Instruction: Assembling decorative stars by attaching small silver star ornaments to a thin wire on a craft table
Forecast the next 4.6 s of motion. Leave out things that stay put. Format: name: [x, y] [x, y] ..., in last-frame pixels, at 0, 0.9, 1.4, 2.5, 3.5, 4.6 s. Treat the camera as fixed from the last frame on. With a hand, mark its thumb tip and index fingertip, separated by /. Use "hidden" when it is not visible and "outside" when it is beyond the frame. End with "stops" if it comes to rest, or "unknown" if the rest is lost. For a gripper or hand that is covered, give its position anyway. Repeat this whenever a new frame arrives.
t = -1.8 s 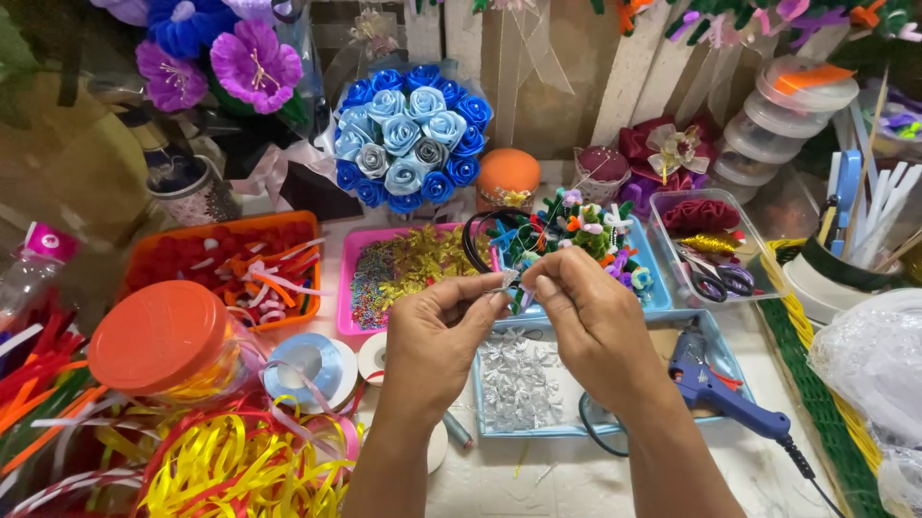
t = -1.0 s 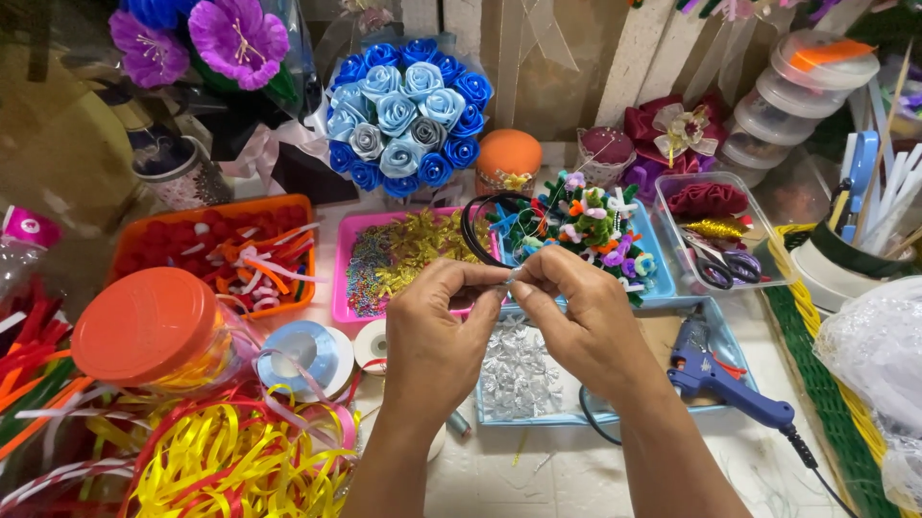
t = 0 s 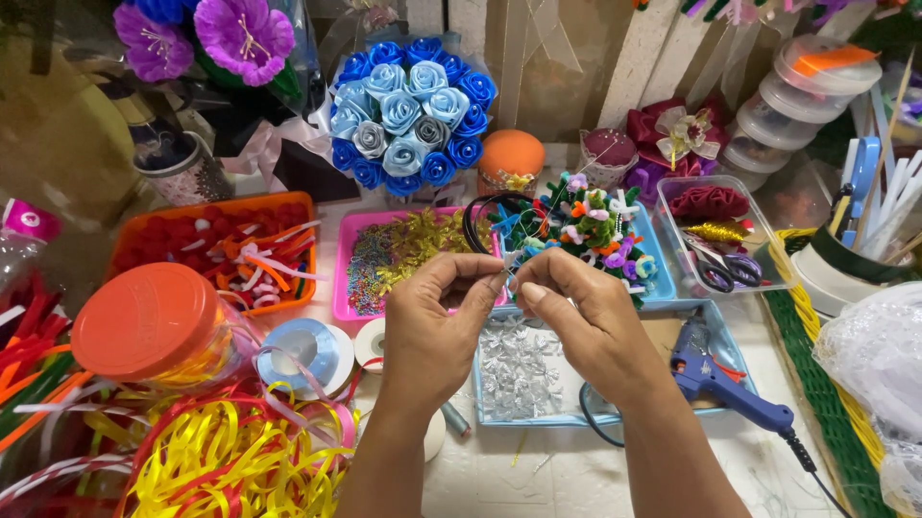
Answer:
small silver ornament with thin wire: [511, 279] [522, 270] [525, 276] [495, 256] [504, 269] [531, 283]
left hand: [501, 276]/[503, 268] [509, 279]/[512, 274] [516, 285]/[523, 279] [487, 267]/[493, 262] [497, 280]/[499, 270] [500, 268]/[535, 288]
right hand: [528, 286]/[511, 293] [536, 299]/[531, 313] [534, 308]/[530, 320] [531, 318]/[525, 334] [526, 290]/[511, 269] [543, 285]/[530, 278]

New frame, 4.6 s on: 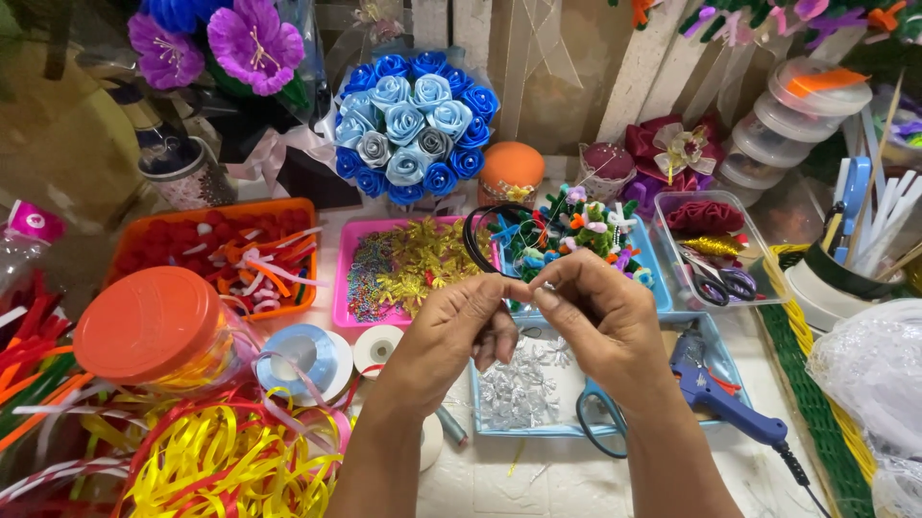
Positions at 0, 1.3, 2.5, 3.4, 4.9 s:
small silver ornament with thin wire: [530, 292] [533, 282] [534, 293] [547, 301] [532, 293]
left hand: [500, 277]/[533, 297] [507, 281]/[525, 256] [523, 303]/[518, 283] [549, 326]/[549, 308] [520, 306]/[518, 292]
right hand: [541, 294]/[529, 287] [545, 298]/[533, 289] [564, 314]/[546, 298] [561, 299]/[540, 292] [548, 305]/[550, 316]

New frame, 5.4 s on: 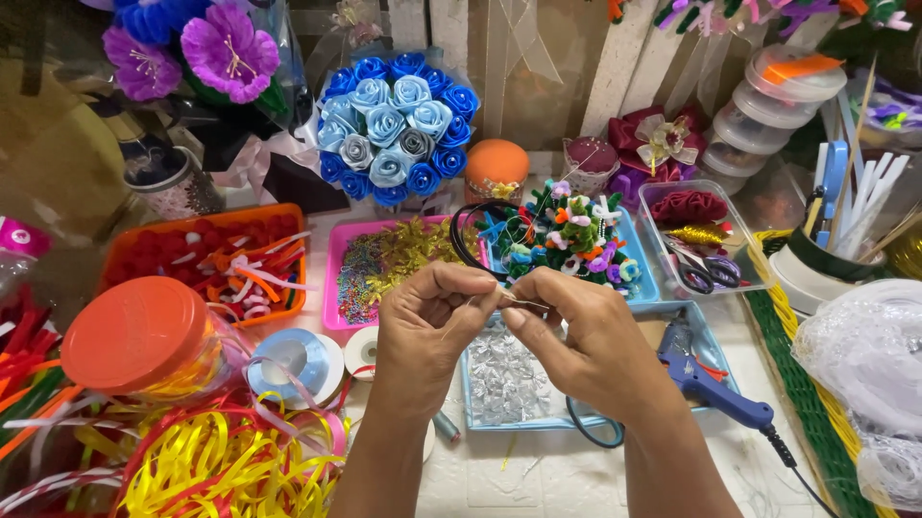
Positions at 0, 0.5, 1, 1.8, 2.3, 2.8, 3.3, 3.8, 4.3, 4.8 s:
small silver ornament with thin wire: [503, 291] [500, 298] [507, 308] [504, 298] [511, 302] [500, 305] [502, 308] [492, 313] [501, 291] [496, 305]
left hand: [493, 298]/[488, 286] [490, 298]/[492, 296] [498, 307]/[496, 314] [497, 299]/[497, 306] [504, 297]/[502, 305] [492, 303]/[484, 308] [495, 301]/[490, 298] [476, 286]/[466, 287] [470, 283]/[459, 284] [471, 280]/[461, 280]
right hand: [509, 311]/[520, 321] [507, 317]/[530, 336] [525, 296]/[511, 297] [516, 299]/[515, 291] [528, 289]/[524, 294] [542, 281]/[528, 277] [520, 291]/[514, 305] [527, 282]/[520, 293] [543, 281]/[540, 286] [524, 281]/[524, 283]

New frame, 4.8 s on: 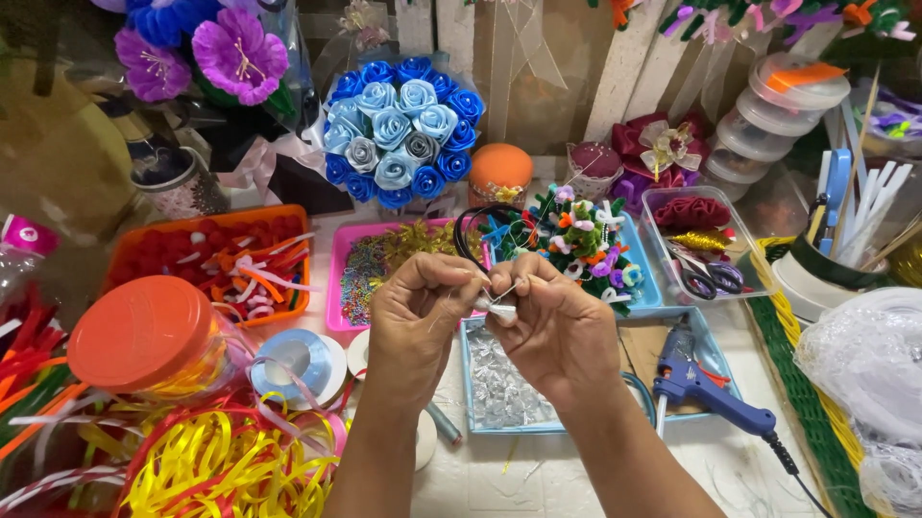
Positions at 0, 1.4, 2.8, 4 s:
small silver ornament with thin wire: [500, 308] [504, 343] [515, 472] [496, 456]
left hand: [476, 283]/[466, 282] [495, 344]/[494, 331] [509, 450]/[501, 437] [492, 460]/[490, 445]
right hand: [527, 285]/[528, 286] [520, 338]/[519, 340] [518, 454]/[523, 465] [499, 452]/[503, 462]

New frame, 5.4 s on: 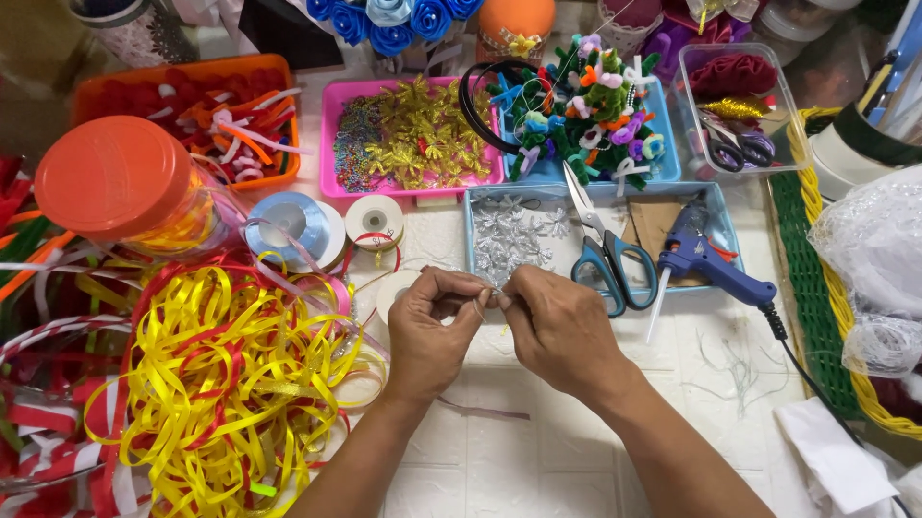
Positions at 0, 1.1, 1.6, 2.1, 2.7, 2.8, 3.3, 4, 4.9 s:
small silver ornament with thin wire: [493, 296] [480, 297] [490, 295] [497, 303] [476, 300] [475, 301] [467, 330] [469, 295] [469, 303]
left hand: [484, 296]/[478, 293] [469, 286]/[467, 300] [475, 292]/[476, 308] [482, 293]/[485, 290] [450, 276]/[444, 274] [454, 279]/[445, 273] [464, 301]/[458, 294] [466, 282]/[463, 276] [421, 255]/[408, 240]
right hand: [511, 292]/[510, 303] [484, 307]/[489, 320] [498, 293]/[490, 286] [512, 289]/[501, 295] [525, 296]/[515, 298] [528, 301]/[517, 301] [521, 316]/[512, 320] [512, 283]/[503, 285] [493, 295]/[491, 300]

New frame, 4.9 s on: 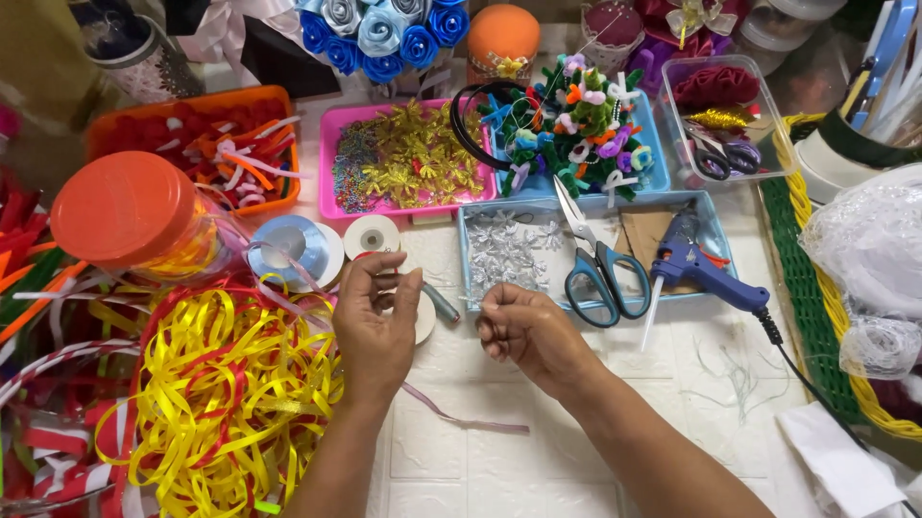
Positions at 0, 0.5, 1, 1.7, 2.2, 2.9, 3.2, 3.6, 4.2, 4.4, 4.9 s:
small silver ornament with thin wire: [463, 317] [464, 322] [469, 327] [490, 322] [505, 319] [499, 332] [500, 329] [493, 322] stops
blue-handled scissors: [595, 255] [595, 255] [595, 255] [595, 255] [595, 255] [595, 257] [592, 247] [613, 256] [560, 434] [552, 426] [547, 421]
left hand: [413, 272]/[401, 258] [461, 306]/[458, 309] [467, 322]/[465, 321] [487, 314]/[488, 308] [496, 329]/[502, 316] [497, 332]/[499, 322] [495, 331]/[496, 319] [490, 322]/[491, 312] stops
right hand: [487, 309]/[486, 313] [495, 305]/[492, 273] [479, 327]/[477, 332] [493, 324]/[490, 335] [516, 335]/[516, 349] [598, 288]/[612, 284] [597, 277]/[619, 267] [637, 300]/[649, 274] [577, 474]/[561, 480] [561, 466]/[557, 468] [550, 458]/[564, 469]

